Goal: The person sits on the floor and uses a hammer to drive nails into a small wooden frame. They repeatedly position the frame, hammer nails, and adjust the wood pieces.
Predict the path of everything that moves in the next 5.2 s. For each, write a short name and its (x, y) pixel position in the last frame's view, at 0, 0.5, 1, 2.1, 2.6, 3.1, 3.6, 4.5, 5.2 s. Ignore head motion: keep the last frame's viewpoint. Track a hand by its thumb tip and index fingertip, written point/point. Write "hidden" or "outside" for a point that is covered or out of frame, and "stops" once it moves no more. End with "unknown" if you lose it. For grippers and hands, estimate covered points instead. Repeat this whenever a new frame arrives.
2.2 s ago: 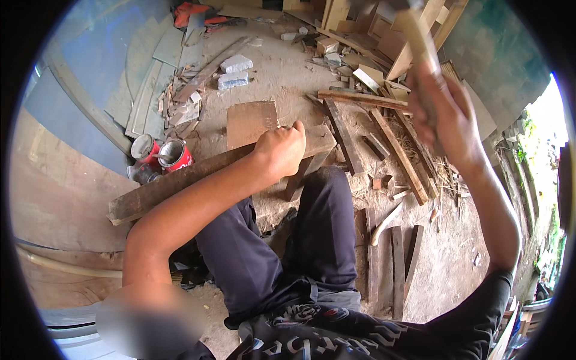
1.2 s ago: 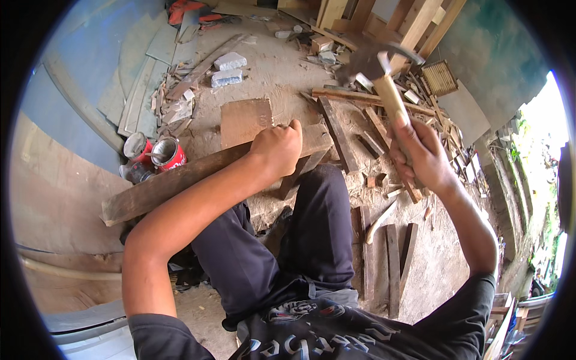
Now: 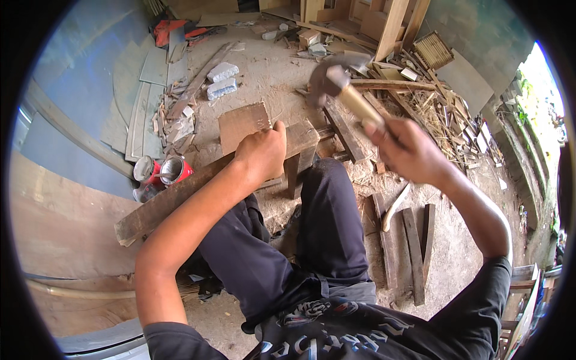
claw hammer with wooden handle: (356, 104) (358, 126) (361, 210) hidden hidden hidden hidden hidden hidden
L-shaped wooden frame: (212, 175) (200, 171) (194, 160) (203, 160) (203, 154) (209, 159) (233, 217) (215, 129) (249, 99)
left hand: (267, 155)/(270, 132) (283, 157)/(266, 121) (289, 138)/(271, 109) (293, 150)/(278, 118) (294, 149)/(279, 117) (293, 164)/(286, 129) (280, 233)/(285, 194) (281, 140)/(270, 105) (246, 85)/(248, 89)
right hand: (366, 125)/(381, 151) (361, 142)/(368, 165) (358, 220)/(364, 224) (281, 151)/(287, 119) (283, 150)/(287, 116) (287, 165)/(303, 126) (290, 226)/(311, 186) (287, 143)/(304, 111) (260, 145)/(290, 116)

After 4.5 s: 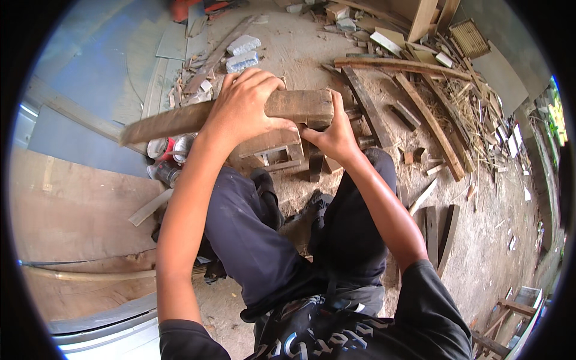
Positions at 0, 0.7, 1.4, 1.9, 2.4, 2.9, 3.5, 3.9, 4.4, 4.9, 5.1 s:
L-shaped wooden frame: (216, 113) (257, 78) (273, 70) (228, 91) (193, 125) (178, 163) (177, 168) (180, 164) (183, 152) stops
dark crumpled bag: hidden (173, 225) (173, 225) (173, 225) (173, 225) (173, 225) (198, 216) (206, 221) (210, 215) (215, 217) (215, 218)
left hand: (291, 127)/(279, 86) (254, 61)/(259, 66) (279, 69)/(280, 71) (239, 99)/(243, 106) (141, 190)/(148, 190) (171, 225)/(174, 226) (212, 221)/(208, 215) (209, 231)/(205, 230) (216, 225)/(212, 222) (223, 224)/(222, 220) (223, 224)/(222, 221)
right hand: (301, 129)/(322, 92) (269, 130)/(306, 98) (295, 135)/(331, 99) (292, 99)/(311, 82) (234, 116)/(245, 95) (200, 147)/(203, 128) (197, 151)/(199, 134) (201, 147)/(202, 130) (206, 134)/(208, 118) (204, 138)/(206, 121) (203, 140)/(205, 122)

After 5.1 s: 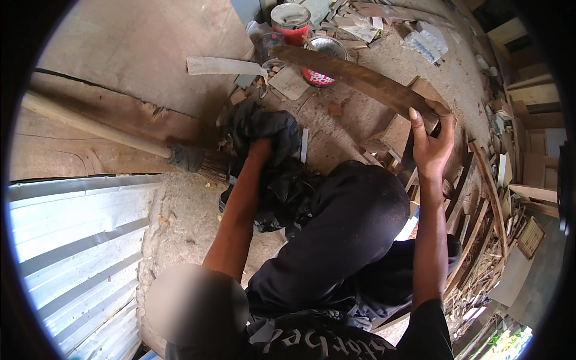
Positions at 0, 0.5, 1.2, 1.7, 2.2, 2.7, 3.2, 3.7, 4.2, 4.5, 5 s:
claw hammer with wooden handle: hidden hidden hidden hidden hidden hidden hidden hidden hidden (441, 324) (372, 258)
L-shaped wooden frame: (364, 79) (359, 83) (367, 84) (390, 99) (466, 174) (493, 222) (494, 215) (493, 217) (490, 218) (497, 225) (497, 227)
dark crumpled bag: (267, 129) (268, 128) (270, 130) (297, 155) stops
metal nail: hidden hidden hidden (337, 77) (457, 178) (498, 245) (499, 263) (502, 252) (501, 249) hidden hidden
left hand: (273, 144)/(274, 139) (272, 139)/(271, 134) (262, 136)/(258, 131) (326, 77)/(327, 86) (504, 230)/(501, 220) (507, 254)/(504, 247) (504, 254)/(500, 245) (501, 256)/(500, 250) (497, 263)/(500, 254) (500, 256)/(500, 246) (500, 250)/(497, 241)
right hand: (410, 111)/(428, 102) (405, 113)/(424, 103) (412, 120)/(432, 110) (431, 142)/(452, 132) (468, 232)/(491, 212) (498, 258)/(500, 246) (505, 274)/(504, 270) (499, 265)/(506, 263) (500, 264)/(507, 261) (501, 270)/(512, 266) (367, 253)/(366, 262)

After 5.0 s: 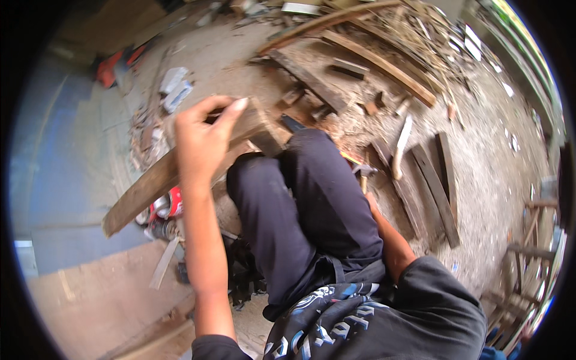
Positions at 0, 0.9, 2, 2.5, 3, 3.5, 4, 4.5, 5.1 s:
claw hammer with wooden handle: (364, 184) (369, 94) (286, 62) (278, 35) (286, 48) (280, 66) (284, 55) outside (288, 63)
L-shaped wooden frame: (175, 166) (175, 165) (174, 176) (173, 174) (174, 175) (175, 176) stops
left hand: (241, 102)/(236, 106) (259, 95)/(251, 94) (255, 102)/(251, 101) (253, 100)/(249, 99) (256, 100)/(252, 99) (258, 147)/(229, 117) (246, 146)/(231, 123) stops
right hand: (349, 193)/(363, 193) (366, 112)/(367, 121) (312, 90)/(347, 98) (304, 68)/(332, 77) (310, 93)/(350, 102) (310, 95)/(342, 98) (316, 83)/(356, 91) (282, 27)/(308, 40) (314, 95)/(347, 100)

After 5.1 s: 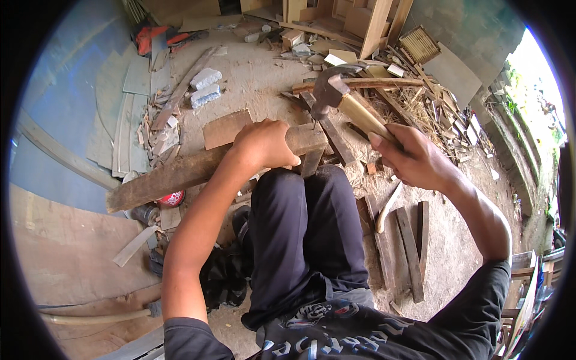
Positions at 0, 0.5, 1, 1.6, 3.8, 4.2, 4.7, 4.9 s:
claw hammer with wooden handle: (358, 113) (363, 110) (388, 63) (356, 119) (358, 130) (357, 125) (367, 99) (393, 108)
right hand: (371, 140)/(383, 151) (375, 138)/(387, 150) (389, 96)/(388, 114) (367, 147)/(378, 152) (368, 150)/(380, 165) (367, 151)/(377, 162) (372, 125)/(378, 144) (381, 140)/(382, 150)

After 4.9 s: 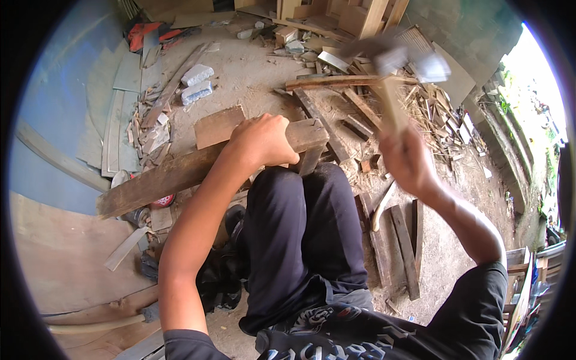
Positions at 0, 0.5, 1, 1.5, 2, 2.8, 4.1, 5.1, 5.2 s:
claw hammer with wooden handle: (392, 101) (359, 112) (367, 106) (422, 66) (356, 124) (359, 115) (362, 114) (353, 126) (359, 113)
left hand: (292, 162)/(275, 131) (286, 158)/(272, 127) (287, 158)/(272, 130) (289, 159)/(273, 131) (283, 154)/(274, 131) (282, 156)/(270, 131) (289, 160)/(276, 138) stops
right hand: (382, 133)/(381, 144) (367, 140)/(375, 150) (371, 139)/(382, 150) (408, 96)/(395, 105) (366, 150)/(378, 161) (368, 139)/(377, 159) (374, 139)/(384, 160) (364, 152)/(379, 165) (367, 141)/(378, 158)

